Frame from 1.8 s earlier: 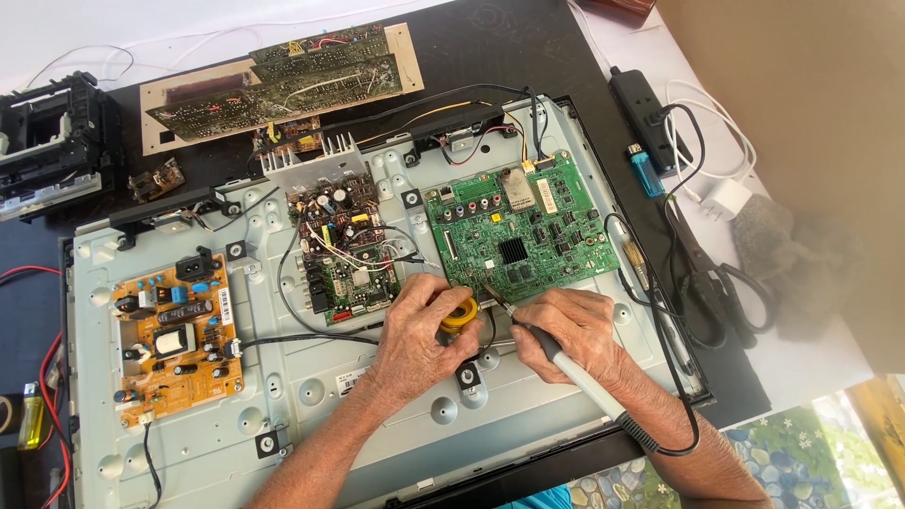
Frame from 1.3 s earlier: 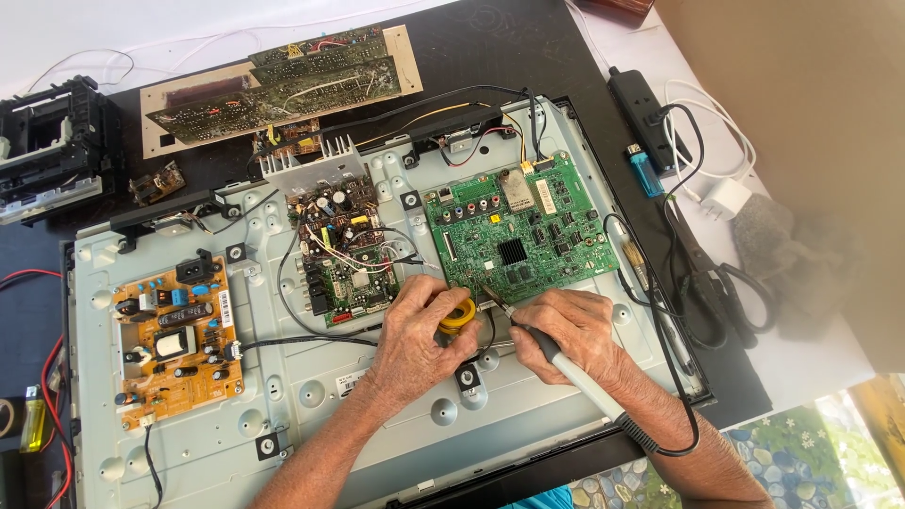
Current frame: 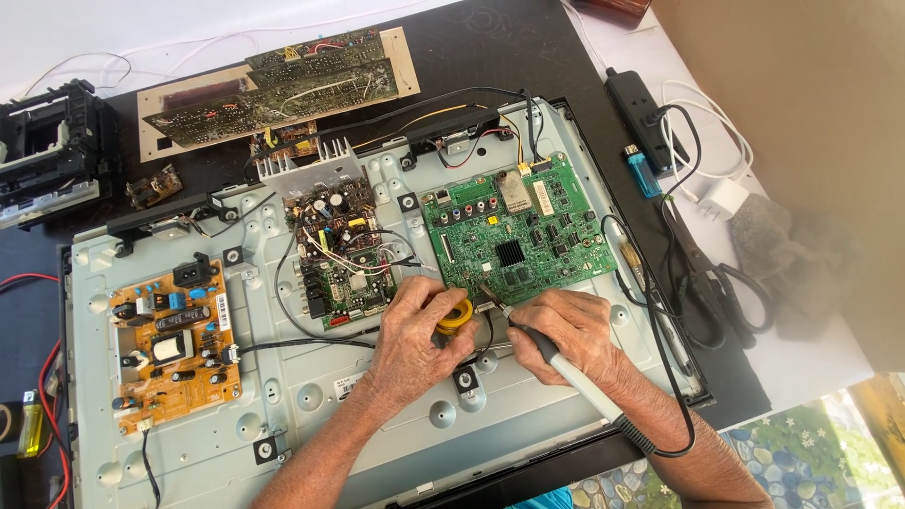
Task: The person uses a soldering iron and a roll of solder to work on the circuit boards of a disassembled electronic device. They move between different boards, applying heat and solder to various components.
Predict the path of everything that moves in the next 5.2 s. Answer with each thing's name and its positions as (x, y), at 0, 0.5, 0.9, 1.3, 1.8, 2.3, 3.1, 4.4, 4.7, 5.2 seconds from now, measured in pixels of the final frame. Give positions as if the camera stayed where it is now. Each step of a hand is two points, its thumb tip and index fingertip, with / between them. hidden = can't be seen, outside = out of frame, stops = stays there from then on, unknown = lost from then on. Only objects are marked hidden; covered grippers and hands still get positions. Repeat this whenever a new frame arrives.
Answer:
white and grey soldering iron: (564, 365) (604, 312) (677, 246) (656, 200) (618, 186) (587, 201) (571, 211) stops
yellow solder spool: (454, 315) (452, 309) (459, 280) (445, 257) (438, 236) stops
left hand: (472, 318)/(465, 294) (468, 318)/(468, 290) (472, 293)/(475, 254) (449, 275)/(462, 236) (439, 260)/(463, 223) (438, 255)/(457, 229) (447, 246)/(460, 227) stops
right hand: (510, 326)/(506, 319) (547, 298)/(548, 277) (612, 234)/(623, 208) (603, 191)/(586, 178) (557, 182)/(549, 179) (529, 195)/(531, 188) (512, 205)/(517, 201) stops

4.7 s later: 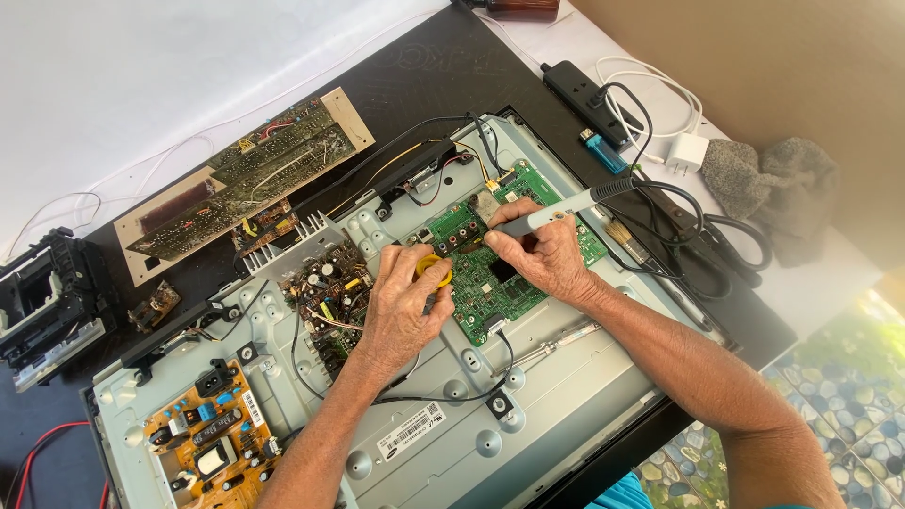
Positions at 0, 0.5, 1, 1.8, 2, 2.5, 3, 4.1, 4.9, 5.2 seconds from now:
left hand: (445, 278)/(448, 261) (446, 278)/(447, 262) (445, 277)/(443, 259) (445, 272)/(431, 257) (444, 274)/(432, 258) (452, 279)/(444, 260) (456, 281)/(449, 258) (454, 283)/(449, 266) (453, 286)/(443, 267) (451, 288)/(439, 287)

